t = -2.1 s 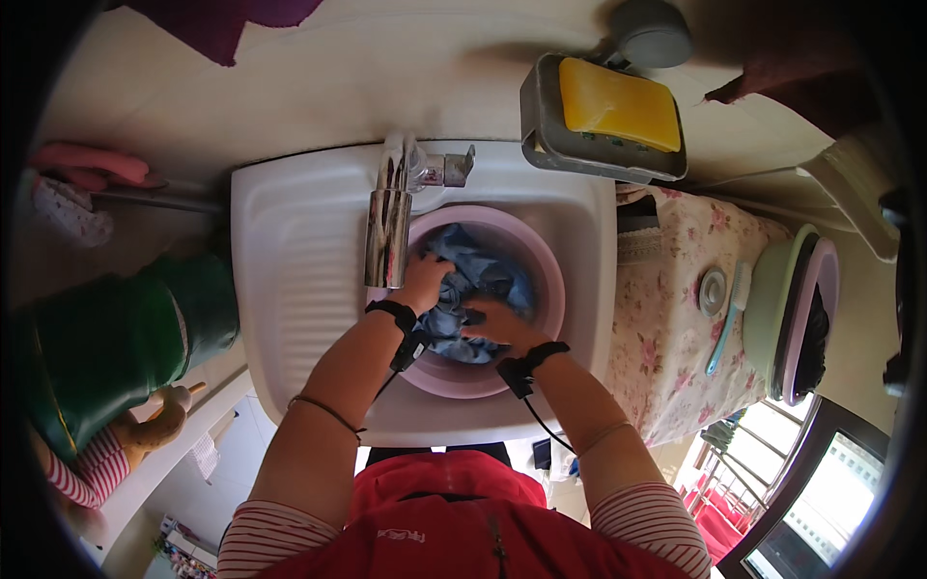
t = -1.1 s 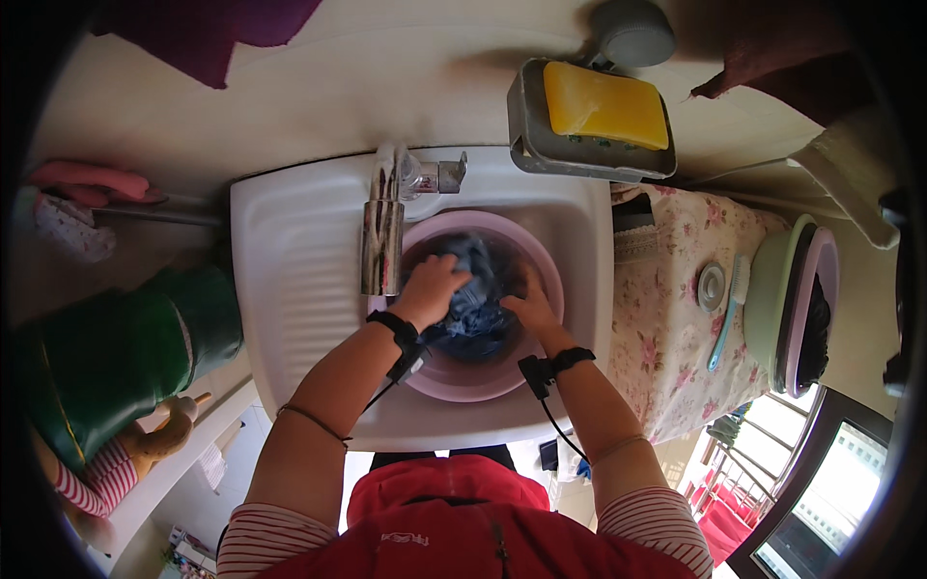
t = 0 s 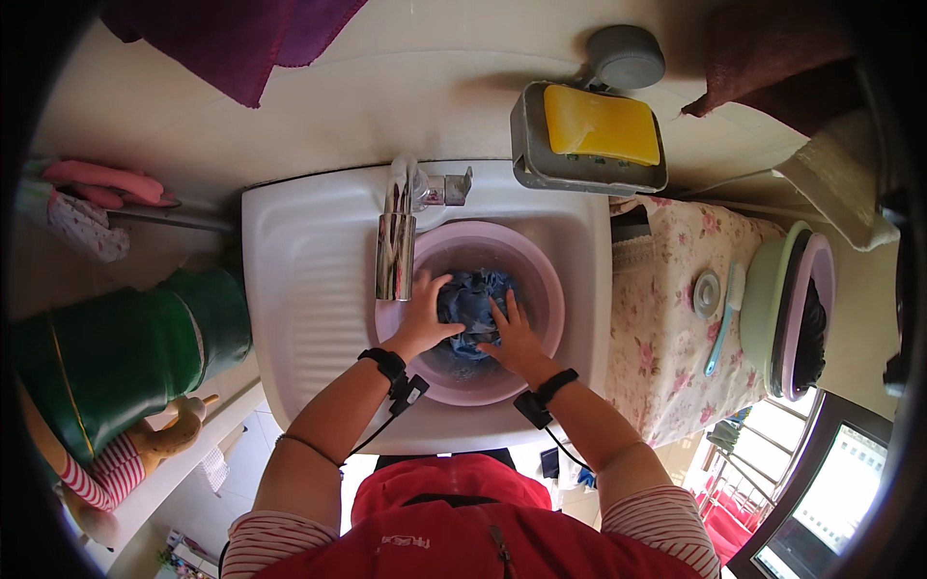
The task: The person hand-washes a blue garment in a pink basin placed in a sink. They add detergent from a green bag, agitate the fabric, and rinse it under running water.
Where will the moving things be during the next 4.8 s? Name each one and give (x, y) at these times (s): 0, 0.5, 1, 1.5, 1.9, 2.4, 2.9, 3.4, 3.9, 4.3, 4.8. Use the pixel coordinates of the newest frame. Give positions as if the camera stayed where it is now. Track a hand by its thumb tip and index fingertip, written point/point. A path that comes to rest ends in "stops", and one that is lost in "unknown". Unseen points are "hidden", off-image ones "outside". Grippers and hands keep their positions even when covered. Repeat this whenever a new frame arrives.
blue garment: (472, 308) (477, 295) (460, 311) (482, 302) (462, 301) (467, 320) (462, 319) (458, 309) (460, 320) (469, 318) (459, 326)
left hand: (461, 331)/(447, 276) (455, 293)/(469, 264) (449, 345)/(449, 285) (459, 333)/(484, 308) (458, 308)/(434, 271) (452, 354)/(451, 295) (457, 319)/(438, 273) (451, 345)/(479, 328) (456, 323)/(453, 274) (467, 332)/(484, 324) (459, 303)/(436, 263)
right hand: (484, 349)/(494, 301) (479, 312)/(484, 295) (477, 337)/(477, 297) (488, 347)/(504, 299) (459, 331)/(476, 295) (471, 373)/(479, 316) (463, 322)/(474, 285) (485, 343)/(485, 284) (471, 334)/(464, 295) (487, 350)/(487, 290) (469, 334)/(466, 286)

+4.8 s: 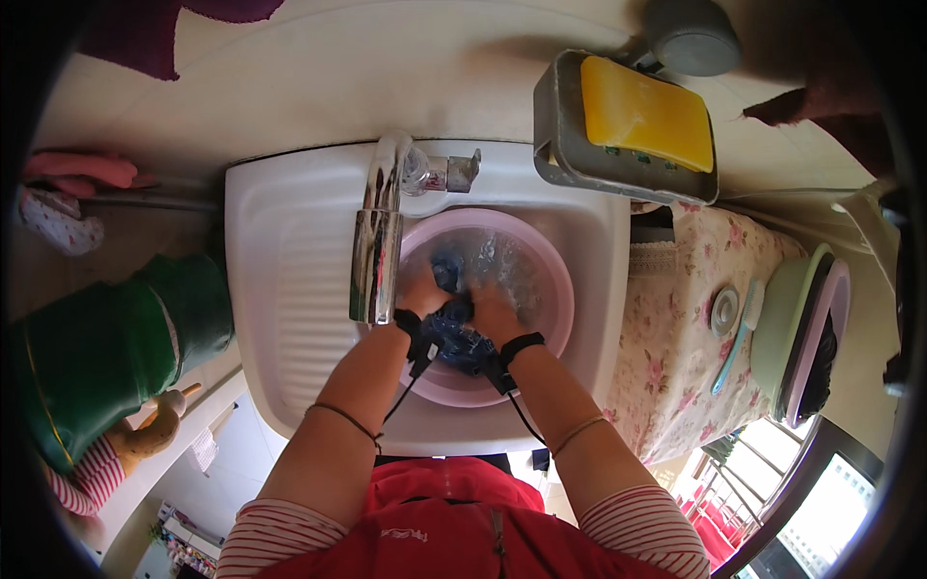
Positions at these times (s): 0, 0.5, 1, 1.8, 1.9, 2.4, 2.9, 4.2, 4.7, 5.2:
blue garment: (456, 318) (463, 300) (460, 307) (458, 314) (466, 316) (463, 300) (472, 306) (464, 307) (479, 307) (473, 303)
left hand: (458, 294)/(435, 249) (443, 347)/(446, 278) (442, 301)/(445, 258) (454, 308)/(444, 267) (448, 288)/(456, 263) (458, 344)/(453, 275) (459, 289)/(483, 282) (442, 348)/(471, 289) (458, 293)/(452, 256) (454, 343)/(472, 284)
right hand: (466, 327)/(466, 276) (468, 365)/(470, 303) (468, 320)/(469, 275) (469, 323)/(474, 276) (472, 306)/(480, 264) (457, 370)/(467, 298) (484, 313)/(511, 254) (467, 365)/(475, 314) (498, 285)/(507, 265) (471, 360)/(480, 321)

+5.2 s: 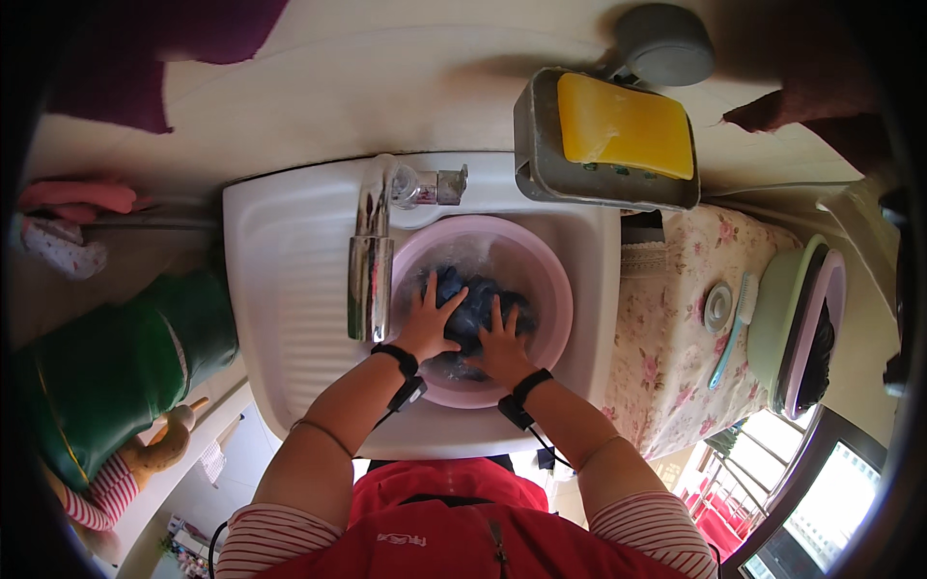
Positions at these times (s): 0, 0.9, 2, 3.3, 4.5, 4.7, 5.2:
blue garment: (471, 308) (465, 325) (467, 323) (474, 317) (486, 313) (477, 317) (457, 328)
left hand: (454, 348)/(468, 290) (451, 359)/(465, 304) (450, 347)/(463, 290) (462, 282)/(450, 273) (432, 356)/(418, 327) (406, 341)/(391, 324) (373, 379)/(366, 369)
right hand: (470, 365)/(479, 326) (479, 369)/(482, 319) (482, 355)/(484, 307) (493, 283)/(499, 273) (548, 328)/(552, 313) (546, 350)/(550, 336) (521, 373)/(523, 360)

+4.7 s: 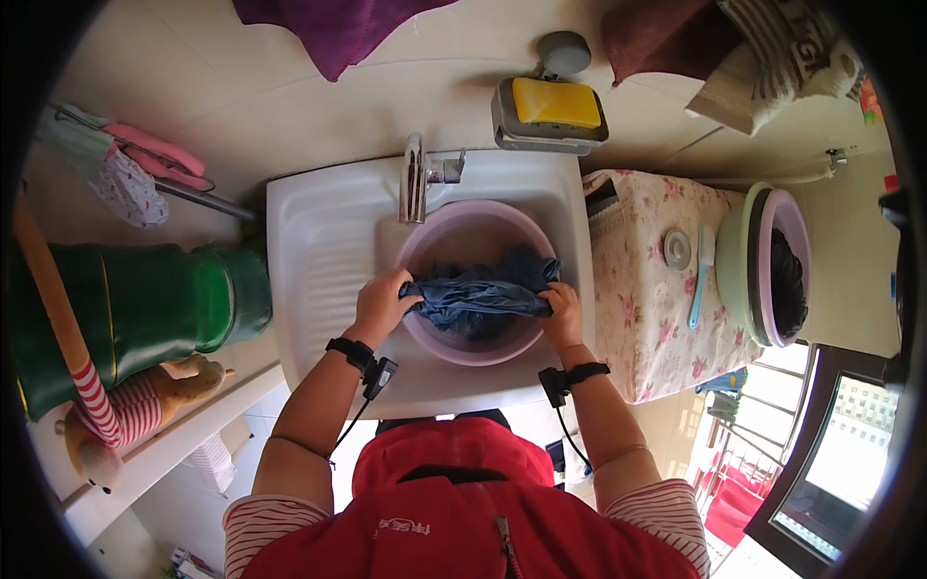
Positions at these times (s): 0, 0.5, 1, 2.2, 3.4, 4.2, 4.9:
blue garment: (478, 297) (462, 309) (470, 304) (474, 321) (457, 306) stops
green detergent bag: hidden hidden hidden hidden (539, 384) (534, 405) (594, 497)
left hand: (421, 302)/(409, 287) (393, 339)/(387, 329) (409, 370)/(414, 356) (380, 357)/(384, 345) (388, 389)/(387, 374) (387, 390)/(387, 376) (517, 455)/(555, 410)
right hand: (540, 311)/(541, 295) (520, 340)/(521, 327) (551, 324)/(558, 311) (561, 368)/(559, 367) (538, 399)/(553, 388) (539, 398)/(537, 402) (623, 521)/(626, 516)

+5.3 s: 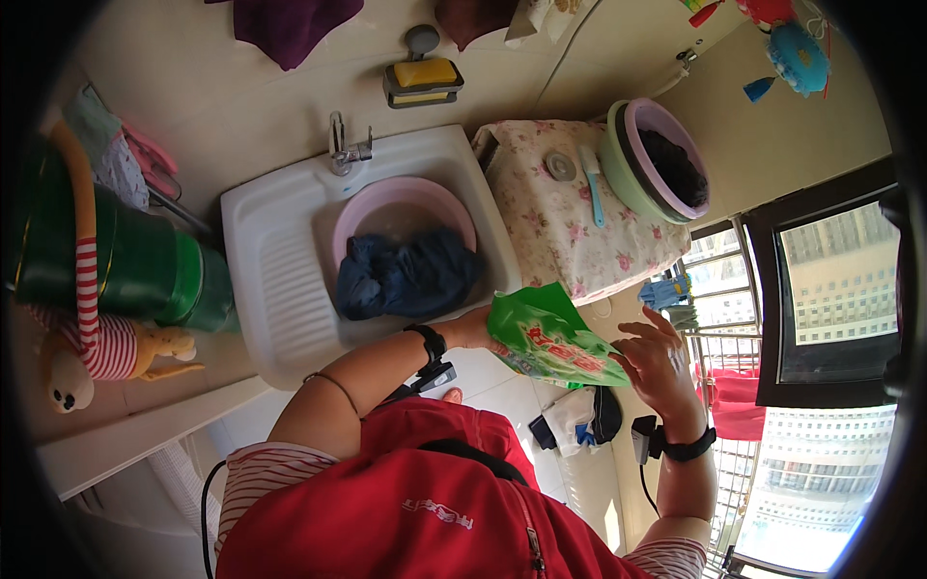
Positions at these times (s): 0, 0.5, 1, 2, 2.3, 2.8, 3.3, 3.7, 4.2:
green detergent bag: (553, 340) (547, 320) (489, 308) (500, 294) (485, 276) (533, 276) (460, 254) (445, 260) (472, 228)
left hand: (507, 353)/(521, 325) (500, 358)/(506, 333) (491, 368)/(506, 350) (494, 356)/(506, 340) (478, 340)/(488, 322) (509, 340)/(522, 320) (450, 324)/(461, 305) (450, 330)/(456, 307) (450, 295)/(459, 276)
right hand: (610, 356)/(614, 346) (573, 360)/(573, 351) (543, 327)/(551, 318) (553, 318)/(562, 313) (535, 297)/(546, 290) (576, 301)/(583, 297) (512, 279)/(519, 266) (504, 276)/(506, 263) (512, 249)/(521, 236)

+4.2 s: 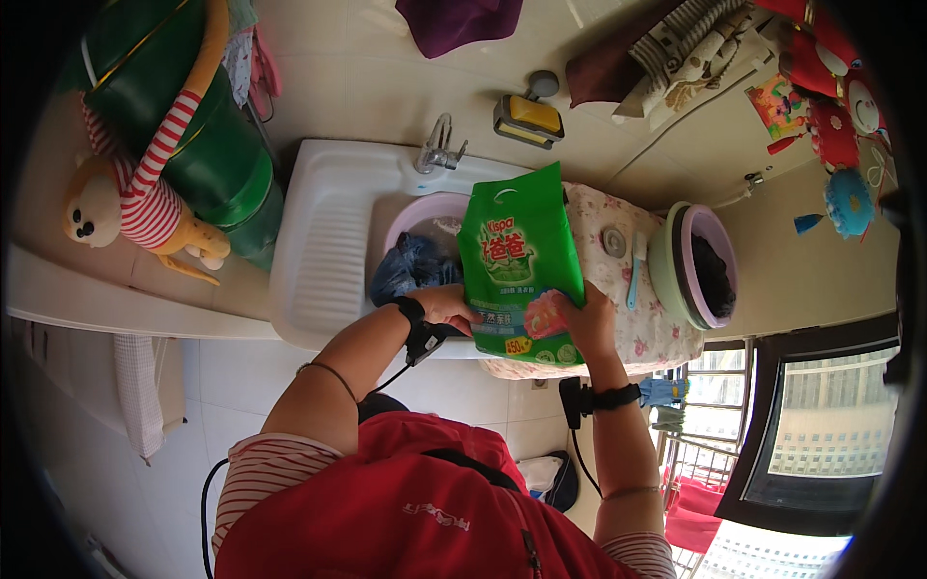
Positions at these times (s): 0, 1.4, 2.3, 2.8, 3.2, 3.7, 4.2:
blue garment: (416, 271) (416, 271) (437, 301) (431, 312) (428, 303) (440, 298) (433, 291)
green detergent bag: (521, 266) (632, 309) (662, 292) stops
left hand: (481, 318)/(493, 305) (560, 298)/(570, 278) (389, 306)/(407, 285) (413, 308)/(420, 284) (405, 269)/(406, 265) (426, 272)/(424, 255) (436, 245)/(440, 249)
right hand: (556, 295)/(567, 287) (637, 357)/(634, 347) (490, 319)/(504, 289) (498, 291)/(499, 286) (491, 286)/(498, 267) (502, 271)/(502, 267) (455, 266)/(463, 257)

